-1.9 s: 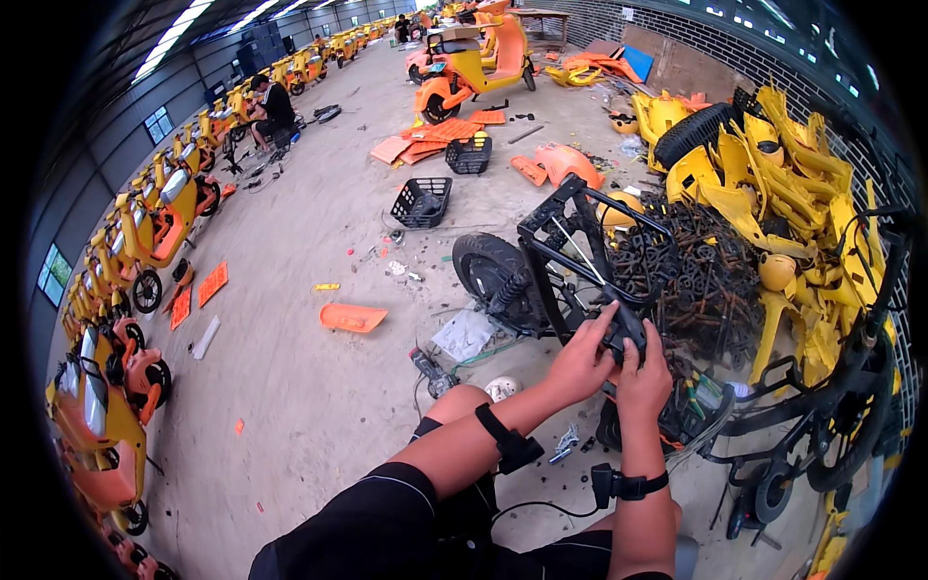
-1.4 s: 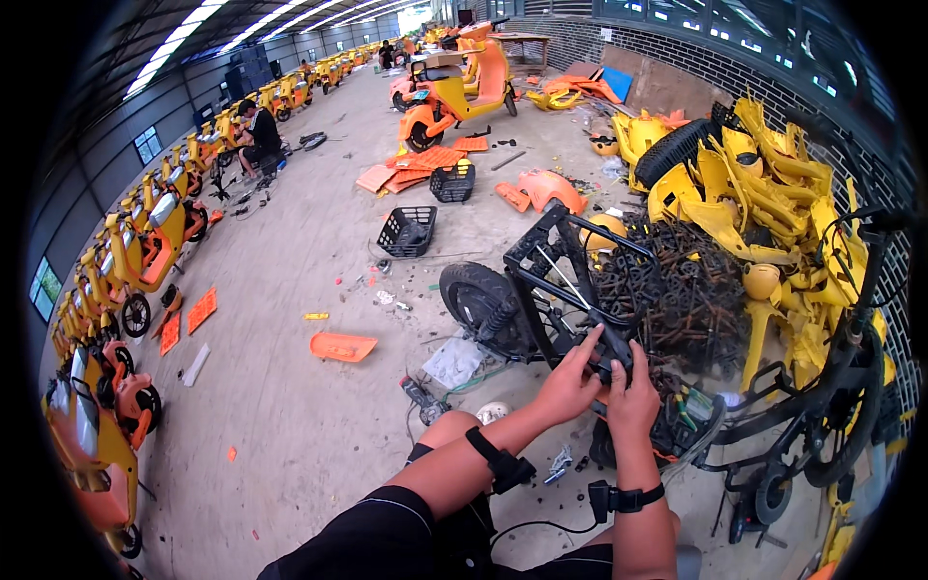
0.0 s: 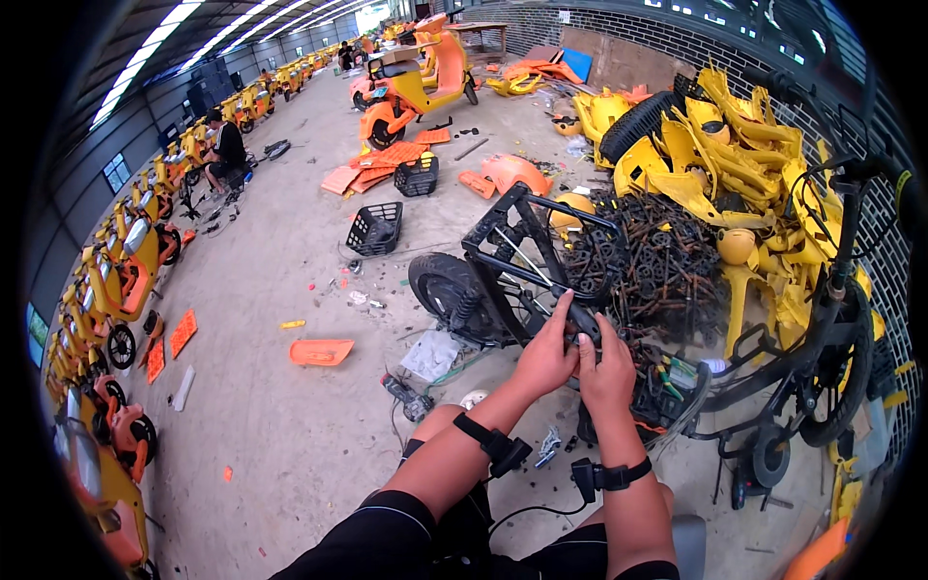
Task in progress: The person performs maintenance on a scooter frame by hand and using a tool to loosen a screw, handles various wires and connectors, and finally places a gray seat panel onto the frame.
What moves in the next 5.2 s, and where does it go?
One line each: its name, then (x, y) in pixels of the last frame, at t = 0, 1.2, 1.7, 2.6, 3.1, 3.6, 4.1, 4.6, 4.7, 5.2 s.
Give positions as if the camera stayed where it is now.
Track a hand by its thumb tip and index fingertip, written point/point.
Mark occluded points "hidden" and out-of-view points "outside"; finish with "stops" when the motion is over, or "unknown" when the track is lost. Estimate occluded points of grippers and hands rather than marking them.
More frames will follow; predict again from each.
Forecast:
long black-handled screwdriver: (551, 284) (547, 284) (549, 284) (551, 286) (546, 283) (546, 284) (550, 285) (547, 286) (552, 284) (689, 276)
left hand: (574, 345)/(564, 292) (580, 336)/(565, 283) (573, 341)/(566, 284) (564, 342)/(553, 284) (553, 344)/(552, 291) (549, 341)/(555, 289) (550, 343)/(552, 286) (553, 340)/(552, 287) (553, 337)/(550, 286) (541, 336)/(547, 311)
right hand: (584, 340)/(601, 315) (588, 332)/(601, 324) (604, 318)/(592, 339) (585, 334)/(594, 312) (580, 347)/(582, 320) (783, 456)/(784, 395) (582, 359)/(608, 313) (572, 337)/(586, 305) (579, 334)/(596, 307) (765, 323)/(747, 319)

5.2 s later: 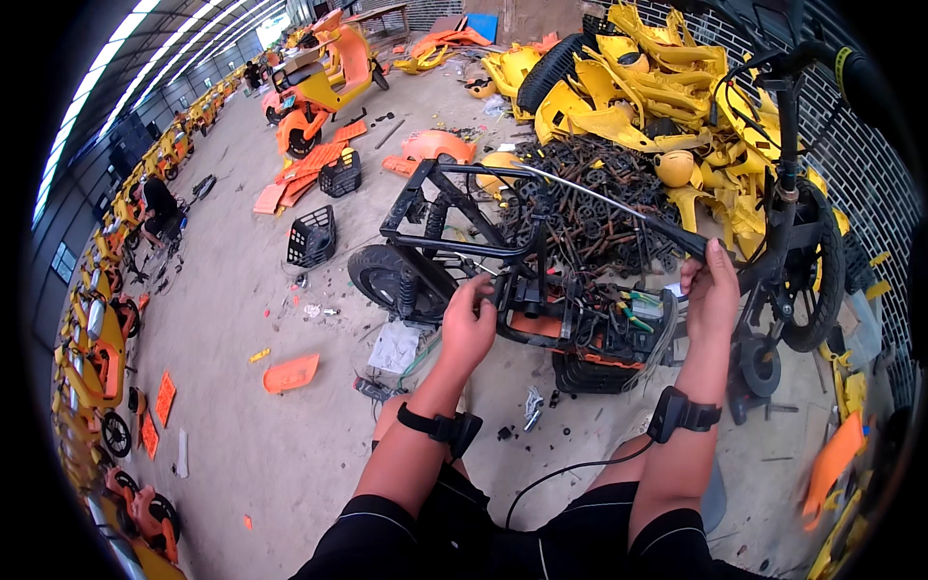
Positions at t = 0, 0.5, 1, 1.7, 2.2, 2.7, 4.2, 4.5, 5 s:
long black-handled screwdriver: (624, 207) (605, 241) (600, 262) (695, 300) (661, 304) (657, 300) (650, 372) (650, 373) (658, 377)
left hand: (485, 303)/(485, 276) (556, 347)/(560, 326) (564, 323)/(563, 297) (547, 376)/(554, 356) (558, 415)/(569, 400) (554, 425)/(564, 409) (549, 429)/(557, 410) (547, 429)/(554, 411) (556, 424)/(556, 410)
right hand: (717, 240)/(697, 239) (690, 251)/(675, 264) (694, 260)/(679, 273) (718, 282)/(715, 291) (672, 318)/(686, 322) (673, 305)/(685, 313) (680, 396)/(684, 394) (681, 394)/(684, 393) (679, 393)/(689, 388)

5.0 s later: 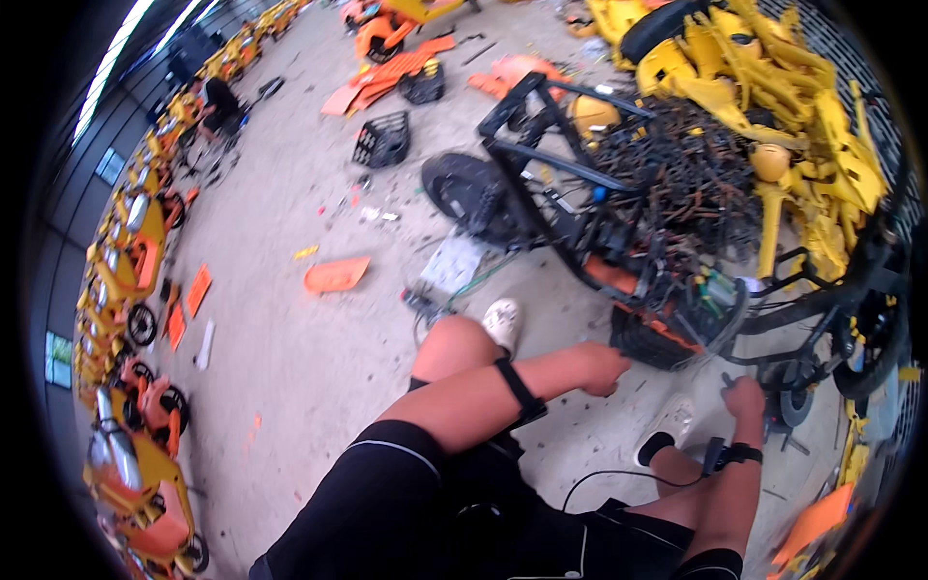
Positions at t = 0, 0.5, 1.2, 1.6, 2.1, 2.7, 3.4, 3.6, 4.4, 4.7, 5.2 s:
long black-handled screwdriver: (713, 370) (718, 353) (702, 373) (671, 367) (670, 364) (669, 362) (666, 363) (673, 366) (682, 362) (697, 361) (717, 360)
left hand: (611, 388)/(614, 373) (617, 377)/(620, 366) (638, 367)/(648, 345) (617, 363)/(628, 342) (615, 374)/(630, 352) (616, 378)/(629, 359) (610, 386)/(623, 366) (618, 394)/(627, 377) (626, 377)/(631, 361) (621, 376)/(628, 360) (616, 377)/(625, 362)
right hand: (728, 394)/(737, 393) (739, 390)/(745, 376) (698, 406)/(701, 415) (656, 393)/(658, 403) (652, 393)/(657, 400) (652, 392)/(656, 399) (648, 395)/(654, 398) (654, 399)/(659, 403) (668, 398)/(670, 398) (702, 397)/(719, 371) (728, 368)/(736, 357)

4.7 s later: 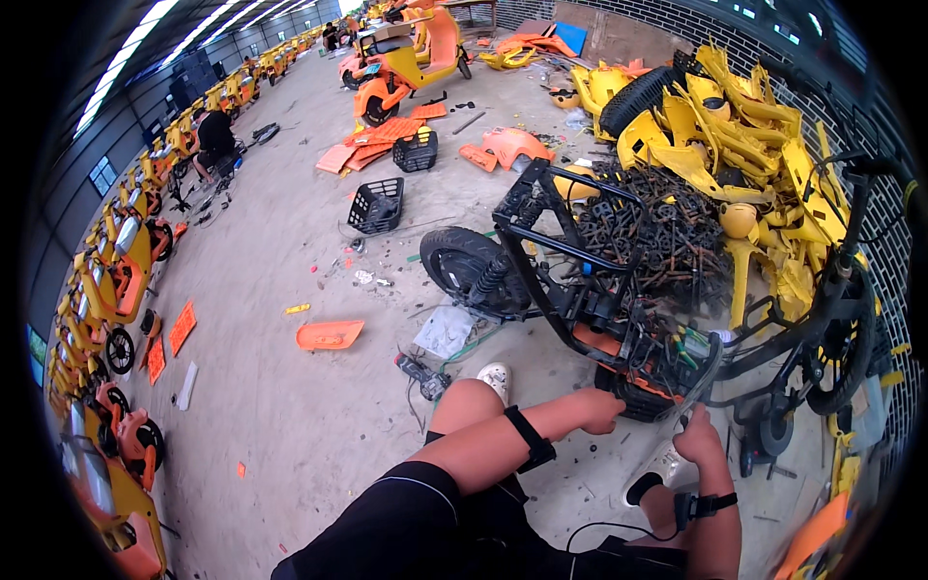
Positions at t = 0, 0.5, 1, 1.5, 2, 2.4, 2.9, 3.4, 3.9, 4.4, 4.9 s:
long black-handled screwdriver: (676, 406) (694, 400) (704, 386) (705, 368) (699, 362) (699, 356) (710, 363) (723, 378) (697, 363) (667, 344) (712, 349)
left hand: (608, 426)/(613, 412) (604, 427)/(610, 414) (615, 427)/(616, 416) (619, 417)/(620, 405) (625, 408)/(627, 396) (629, 407)/(631, 397) (636, 407)/(637, 396) (648, 413)/(651, 401) (611, 406)/(615, 395) (572, 391)/(578, 377) (641, 409)/(649, 395)
right hand: (683, 435)/(697, 412) (704, 406)/(710, 396) (712, 360)/(726, 346) (709, 343)/(719, 330) (753, 328)/(745, 324) (769, 332)/(752, 331) (775, 336)/(760, 337) (788, 354)/(773, 354) (758, 332)/(743, 334) (704, 302)/(688, 310) (765, 319)/(747, 320)

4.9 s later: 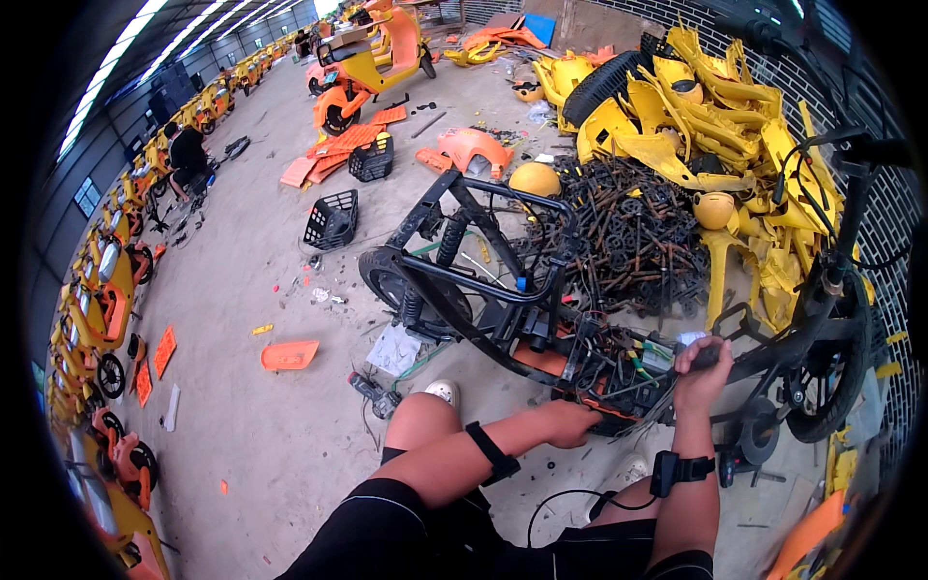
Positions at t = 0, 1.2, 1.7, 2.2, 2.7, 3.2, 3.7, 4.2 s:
long black-handled screwdriver: (660, 378) (629, 345) (656, 352) (699, 400) (682, 382) (649, 342) (660, 376) hidden
left hand: (582, 439)/(594, 422) (522, 403)/(533, 385) (540, 407)/(547, 390) (599, 431)/(606, 419) (550, 410)/(559, 397) (490, 388)/(495, 372) (560, 411)/(570, 396) (558, 421)/(570, 408)
right hand: (729, 342)/(706, 344) (689, 317)/(669, 315) (715, 324)/(689, 321) (770, 379)/(748, 373) (759, 368)/(737, 363) (715, 313)/(694, 315) (728, 324)/(709, 333) unknown

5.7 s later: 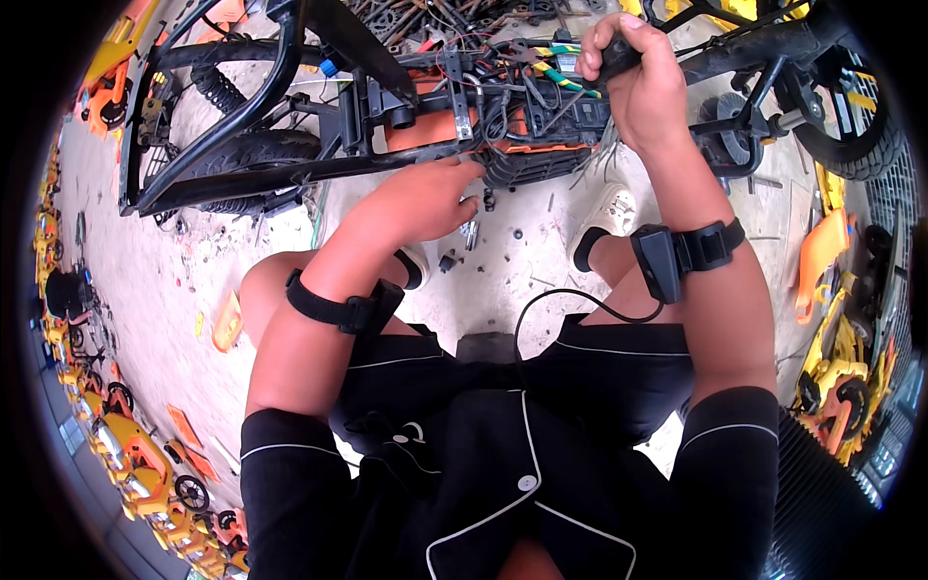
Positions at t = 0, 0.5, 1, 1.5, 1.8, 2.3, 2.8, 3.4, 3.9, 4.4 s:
long black-handled screwdriver: (583, 91) (594, 90) (586, 83) (602, 82) (595, 85) (581, 85) (548, 124) (557, 94) (534, 135) (579, 94)
right hand: (634, 21)/(606, 45) (686, 23)/(647, 50) (653, 11)/(621, 37) (662, 18)/(632, 39) (682, 19)/(643, 40) (642, 17)/(608, 42) (604, 31)/(582, 73) (609, 24)/(582, 58) (543, 57)/(537, 104) (636, 19)/(604, 51)

